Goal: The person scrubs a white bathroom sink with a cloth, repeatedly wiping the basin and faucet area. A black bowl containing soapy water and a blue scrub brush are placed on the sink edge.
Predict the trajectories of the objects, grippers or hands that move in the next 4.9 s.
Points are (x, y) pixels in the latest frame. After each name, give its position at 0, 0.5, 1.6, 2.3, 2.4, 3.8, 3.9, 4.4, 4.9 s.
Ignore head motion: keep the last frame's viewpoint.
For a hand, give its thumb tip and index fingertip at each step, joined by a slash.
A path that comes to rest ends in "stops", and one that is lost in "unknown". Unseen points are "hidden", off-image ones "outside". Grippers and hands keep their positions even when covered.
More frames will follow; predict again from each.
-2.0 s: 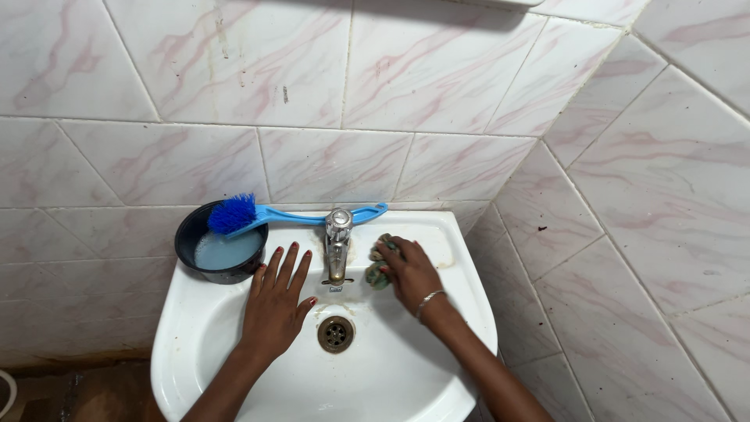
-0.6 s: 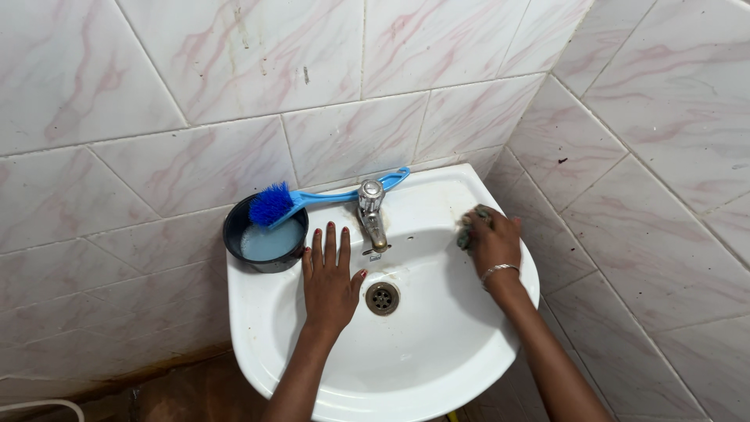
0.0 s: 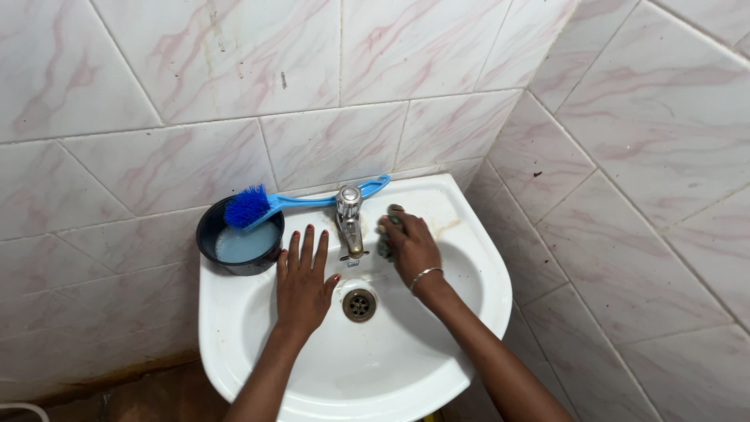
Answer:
green-grey cleaning cloth: (389, 233) (450, 239) (437, 220) (459, 241) (446, 226) (462, 256) (460, 255) (463, 250) (445, 225)
right hand: (393, 241)/(383, 218) (449, 244)/(447, 226) (436, 212)/(430, 195) (460, 255)/(454, 228) (447, 231)/(442, 213) (453, 286)/(461, 238) (456, 273)/(457, 232) (470, 266)/(457, 238) (446, 229)/(439, 206)

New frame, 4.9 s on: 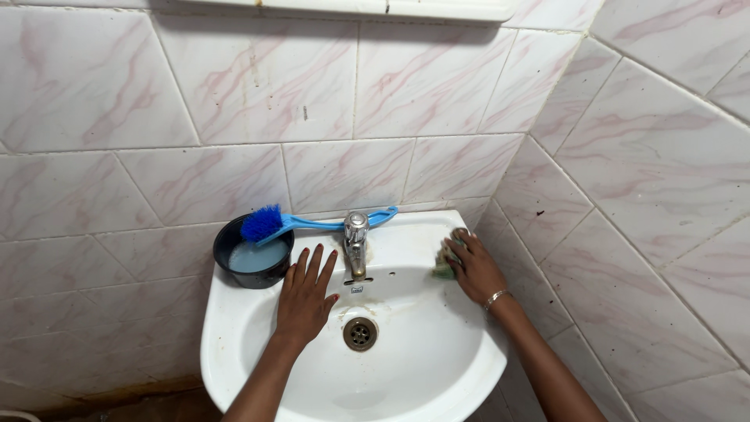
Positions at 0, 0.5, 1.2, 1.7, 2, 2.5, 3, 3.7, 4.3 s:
green-grey cleaning cloth: (449, 256) (467, 290) (483, 324) (462, 275) (481, 317) (457, 265) (469, 327) (390, 386) (449, 341)
left hand: (337, 296)/(333, 253) (339, 307)/(331, 257) stops
right hand: (450, 259)/(444, 237) (475, 304)/(469, 267) (485, 342)/(487, 308) (468, 284)/(463, 256) (483, 338)/(481, 300) (460, 275)/(457, 246) (470, 348)/(462, 312) (393, 397)/(395, 389) (445, 353)/(450, 349)

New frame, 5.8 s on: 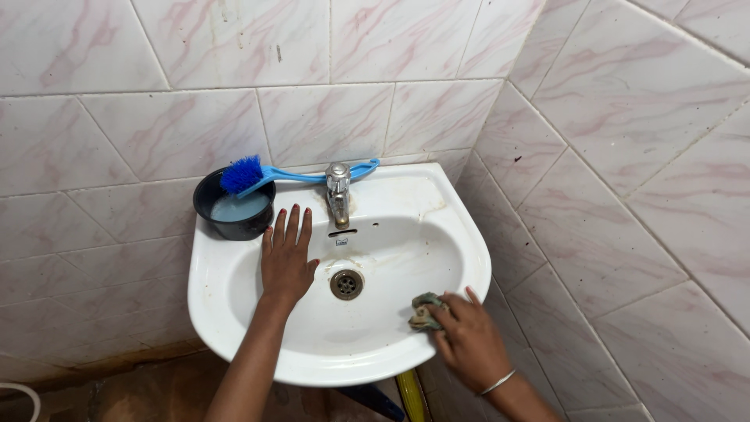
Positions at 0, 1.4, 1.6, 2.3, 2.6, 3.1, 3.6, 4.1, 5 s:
green-grey cleaning cloth: (427, 313) (407, 311) (294, 336) (429, 270) (327, 329) (382, 259) (313, 303) (313, 303) (363, 269)
left hand: (316, 264)/(308, 211) (316, 263)/(308, 210) (314, 263)/(308, 210) (315, 260)/(307, 208) (316, 259)/(307, 207) (315, 260)/(306, 207) (318, 260)/(308, 208) (323, 273)/(309, 218) (383, 296)/(370, 259)
right hand: (431, 331)/(426, 308) (418, 329)/(412, 318) (287, 344)/(294, 329) (425, 286)/(429, 279) (338, 335)/(337, 332) (380, 290)/(377, 281) (336, 289)/(336, 261) (396, 238)/(404, 200) (397, 237)/(406, 200)

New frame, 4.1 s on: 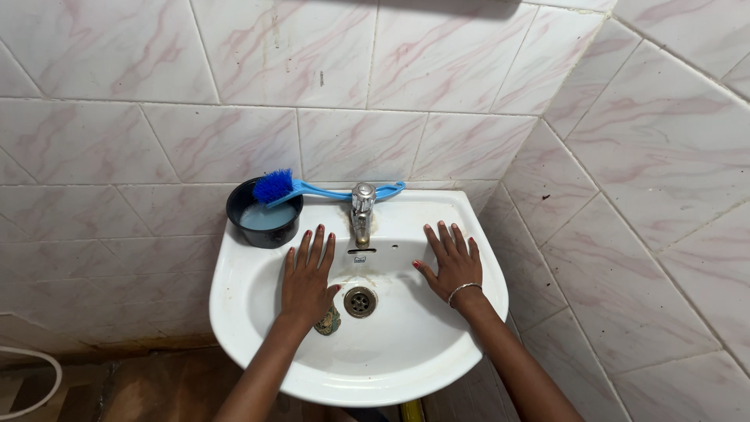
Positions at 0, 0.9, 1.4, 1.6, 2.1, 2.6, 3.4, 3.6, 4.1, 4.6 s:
green-grey cleaning cloth: (327, 319) (378, 290) (312, 292) (341, 284) (375, 337) (399, 327) (385, 343) (412, 345) (318, 336) (296, 327)
left hand: (339, 290)/(332, 235) (395, 319)/(386, 280) (318, 319)/(322, 296) (346, 309)/(347, 288) (380, 352)/(367, 339) (408, 335)/(388, 331) (408, 348)/(392, 341) (425, 356)/(415, 353) (343, 352)/(328, 353) (306, 336)/(305, 337)

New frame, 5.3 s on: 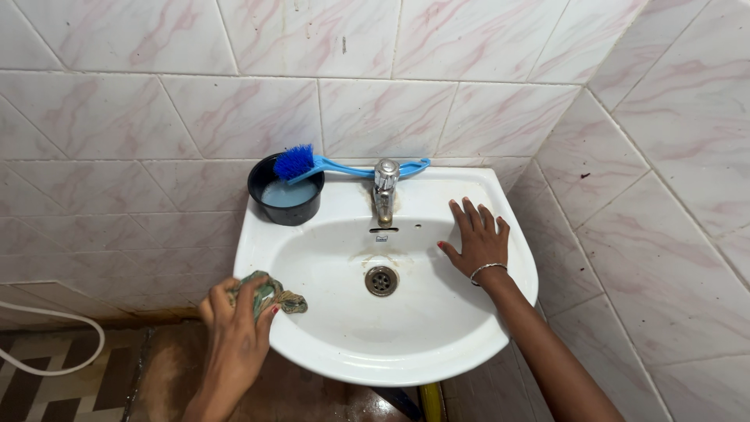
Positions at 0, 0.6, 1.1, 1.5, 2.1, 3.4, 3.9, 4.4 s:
green-grey cleaning cloth: (268, 295) (273, 253) (355, 327) (373, 322) (400, 317) (409, 247) (321, 254) (411, 239)
left hand: (275, 312)/(262, 280) (276, 277)/(243, 240) (361, 335)/(363, 311) (365, 333)/(383, 323) (402, 335)/(420, 324) (394, 253)/(414, 241) (299, 262)/(313, 253) (393, 258)/(408, 249)

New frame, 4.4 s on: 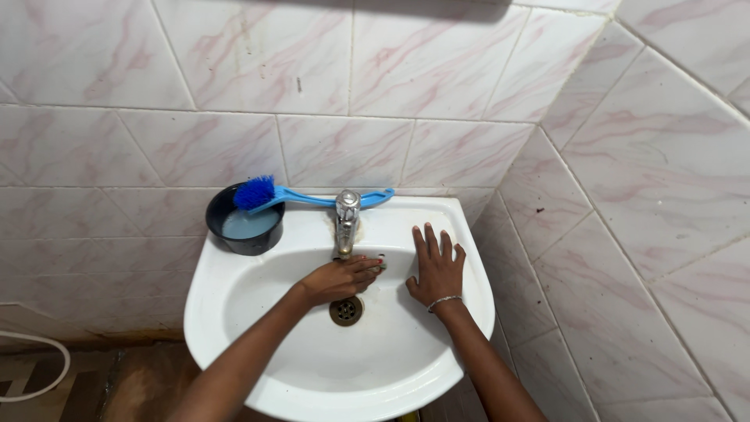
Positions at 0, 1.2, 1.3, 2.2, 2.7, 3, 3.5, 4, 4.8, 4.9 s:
green-grey cleaning cloth: (376, 265) (324, 288) (312, 295) (312, 321) (339, 306) (338, 307) (306, 306) (416, 327) (387, 319) (388, 313)
left hand: (357, 284)/(373, 275) (291, 283)/(315, 270) (287, 288)/(308, 276) (303, 340)/(305, 305) (372, 347)/(365, 319) (347, 344)/(351, 304) (299, 334)/(312, 307) (420, 346)/(429, 327) (389, 340)/(408, 316) (380, 338)/(408, 317)

